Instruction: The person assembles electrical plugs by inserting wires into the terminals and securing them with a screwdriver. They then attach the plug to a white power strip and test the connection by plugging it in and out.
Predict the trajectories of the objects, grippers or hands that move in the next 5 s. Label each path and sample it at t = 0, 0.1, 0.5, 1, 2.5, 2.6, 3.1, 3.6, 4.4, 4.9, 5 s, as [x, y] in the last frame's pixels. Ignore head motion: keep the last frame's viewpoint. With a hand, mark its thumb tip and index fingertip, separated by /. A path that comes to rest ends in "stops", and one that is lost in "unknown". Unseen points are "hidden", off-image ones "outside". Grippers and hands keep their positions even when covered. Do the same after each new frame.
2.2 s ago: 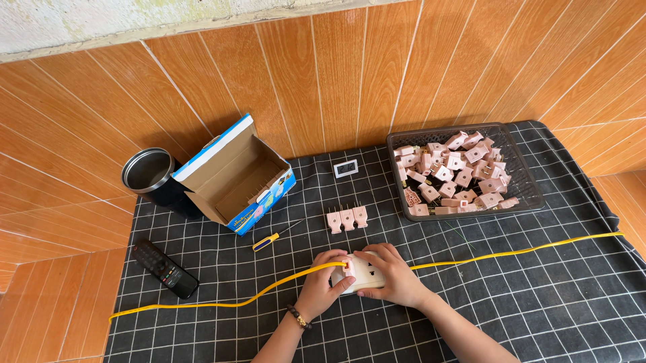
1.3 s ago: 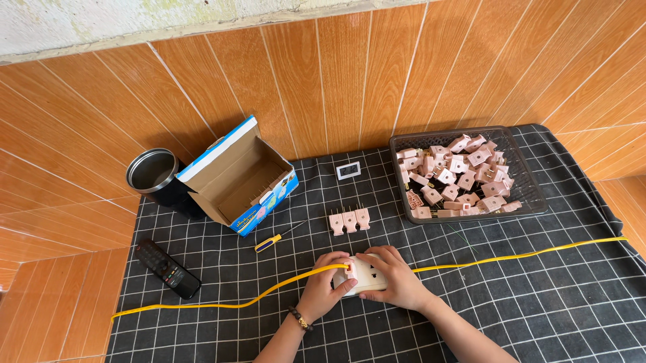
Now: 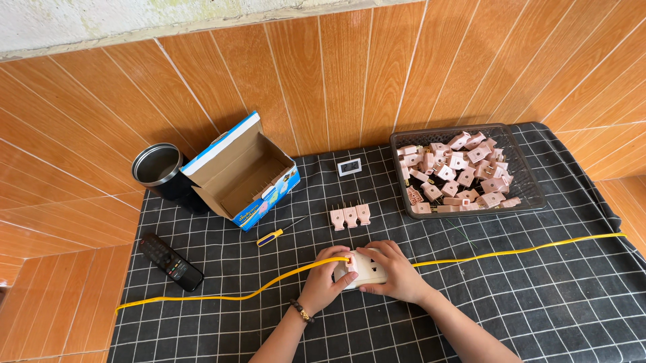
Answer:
pink plug body: [351, 262] [351, 262] [351, 262] [350, 265] [372, 260] stops
left hand: [356, 273]/[353, 261] [355, 273]/[353, 260] [356, 273]/[353, 260] [354, 274]/[352, 254] [365, 263]/[372, 248] [358, 262]/[360, 248] [357, 261]/[365, 250] stops
right hand: [359, 291]/[358, 250] [359, 291]/[358, 250] [359, 291]/[358, 250] [367, 294]/[365, 246] [368, 272]/[363, 240] [367, 273]/[365, 238] [367, 273]/[361, 243] stops

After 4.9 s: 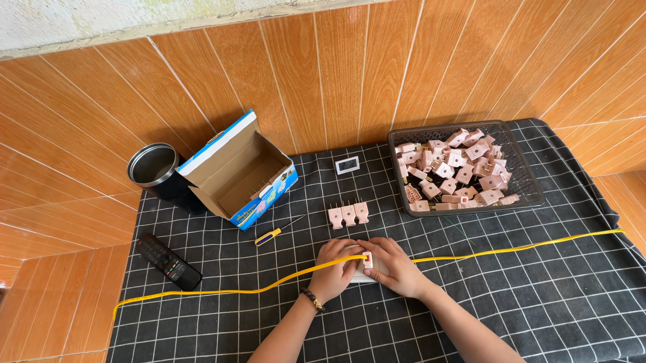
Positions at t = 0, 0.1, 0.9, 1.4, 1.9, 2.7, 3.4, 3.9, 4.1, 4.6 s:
white power strip: [362, 269] [362, 269] [362, 269] [362, 270] [362, 270] [358, 271] [359, 278] [443, 256] stops
pink plug body: [367, 259] [367, 259] [368, 259] [367, 260] [368, 260] [367, 259] [356, 267] [344, 251] [349, 248] [359, 252]
yellow cable: [254, 290] [254, 290] [254, 290] [254, 290] [254, 290] [247, 284] [234, 289] [231, 309] [235, 302] [238, 305]
left hand: [356, 259]/[364, 248] [355, 259]/[363, 248] [356, 260]/[364, 248] [355, 260]/[363, 248] [356, 260]/[364, 248] [342, 252]/[362, 246] [307, 254]/[331, 253] [305, 264]/[315, 253] [311, 263]/[319, 254] [323, 298]/[336, 297]
right hand: [364, 272]/[359, 241] [364, 272]/[359, 241] [364, 272]/[359, 241] [364, 272]/[359, 241] [365, 272]/[360, 241] [363, 272]/[359, 246] [369, 293]/[361, 251] [444, 280]/[458, 241] [401, 276]/[400, 256] [354, 259]/[342, 252]

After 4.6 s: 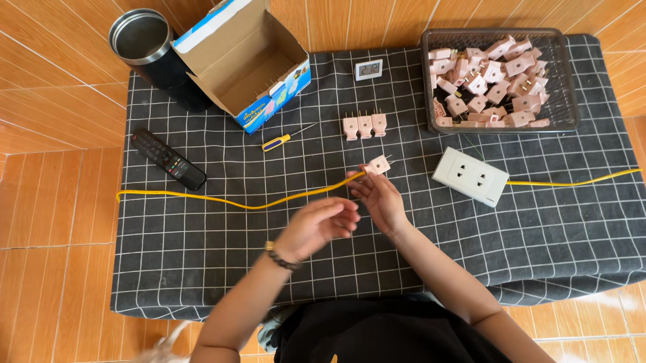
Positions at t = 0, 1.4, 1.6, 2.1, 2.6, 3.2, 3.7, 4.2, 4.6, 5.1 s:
yellow screwdriver: [284, 139] [332, 184] [339, 181] [336, 167] [337, 167] [343, 168] [342, 164] [337, 165] [339, 166] [346, 167]
left hand: [341, 206]/[354, 205] [324, 192]/[335, 185] [333, 189]/[345, 183] [338, 170]/[336, 158] [338, 181]/[358, 167] [345, 163]/[336, 166] [349, 173]/[356, 156] [335, 179]/[351, 167] [341, 172]/[343, 166] [349, 166]/[342, 171]
right hand: [372, 173]/[360, 166] [361, 174]/[350, 167] stops

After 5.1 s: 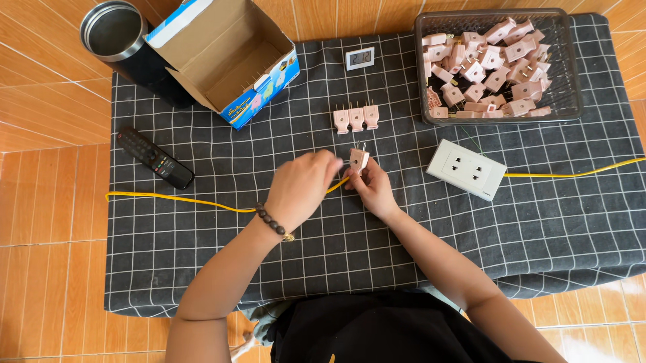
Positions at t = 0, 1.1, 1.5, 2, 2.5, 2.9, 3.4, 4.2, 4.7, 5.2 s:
pink plug body: [358, 160] [364, 157] [364, 154] [359, 156] [349, 158] [353, 158] [358, 158] [365, 149] stops
yellow cable: [240, 210] [226, 201] [237, 205] [237, 212] [233, 216] [233, 217] [233, 217] stops
yellow screwdriver: [332, 164] [306, 146] [295, 145] [286, 148] stops
pink plug cover: hidden hidden hidden hidden [342, 155] [321, 147] [316, 145] stops
metal plug prong: hidden hidden hidden hidden hidden hidden [349, 149] [357, 158] [355, 153] [359, 159]
left hand: [335, 163]/[329, 168] [304, 138]/[304, 143] [293, 153]/[298, 142] [356, 168]/[366, 149] [349, 164]/[351, 145] [323, 152]/[324, 139] [341, 156]/[342, 155] [349, 166]/[349, 164] [344, 164]/[343, 160] [348, 171]/[347, 153]
right hand: [350, 170]/[348, 163] [354, 167]/[363, 144] [359, 165]/[360, 141] [366, 161]/[360, 144] [355, 166]/[355, 144] [360, 162]/[359, 143] [366, 158]/[363, 140] [367, 159]/[368, 140] [366, 158]/[366, 148] [371, 157]/[366, 150]

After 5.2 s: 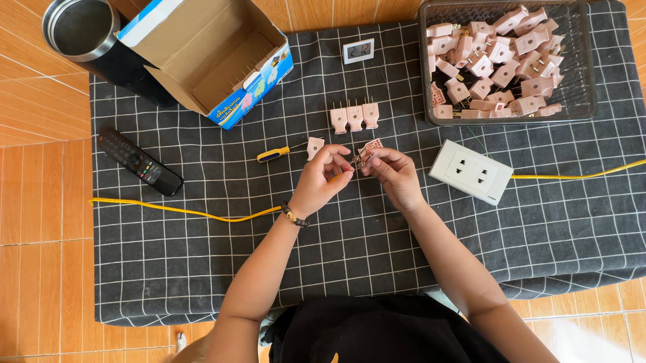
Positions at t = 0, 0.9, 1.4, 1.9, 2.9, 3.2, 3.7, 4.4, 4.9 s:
metal plug prong: [360, 160] [357, 159] [357, 160] [361, 162] [373, 157] [387, 144] [359, 163] [355, 162] [352, 163]
left hand: [349, 174]/[348, 154] [345, 167]/[343, 147] [345, 168]/[345, 148] [352, 172]/[354, 158] [357, 176]/[365, 174] [363, 189]/[364, 188] [351, 168]/[360, 162] [347, 164]/[353, 162] [345, 166]/[347, 164]
right hand: [373, 158]/[368, 151] [358, 165]/[362, 164] [359, 167]/[361, 166] [373, 156]/[365, 155] [371, 157]/[367, 158] [388, 146]/[383, 146] [361, 167]/[356, 163] [365, 158]/[370, 138] [369, 157]/[390, 137]

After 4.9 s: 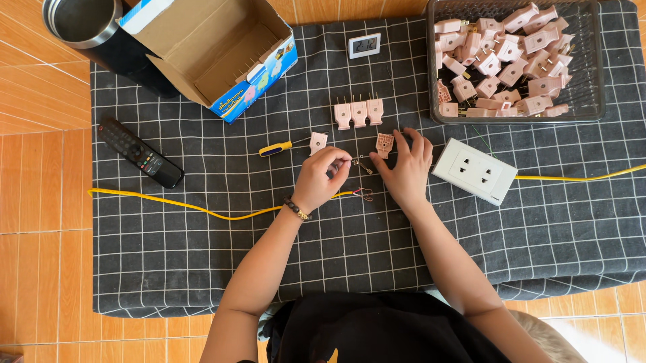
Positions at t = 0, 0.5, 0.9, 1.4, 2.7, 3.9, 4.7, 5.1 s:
pink plug body: [384, 144] [372, 155] [362, 170] [364, 169] [363, 170] [386, 147] [368, 161] [369, 162]
metal plug prong: [355, 160] [357, 163] [354, 161] [355, 162] [358, 166] [380, 142] [361, 155] [361, 156]
right hand: [372, 154]/[394, 135] [366, 169]/[370, 135] [358, 187]/[355, 153] [360, 176]/[358, 154] [356, 175]/[357, 159] [389, 147]/[388, 135] [366, 171]/[365, 149] [365, 170]/[365, 149]

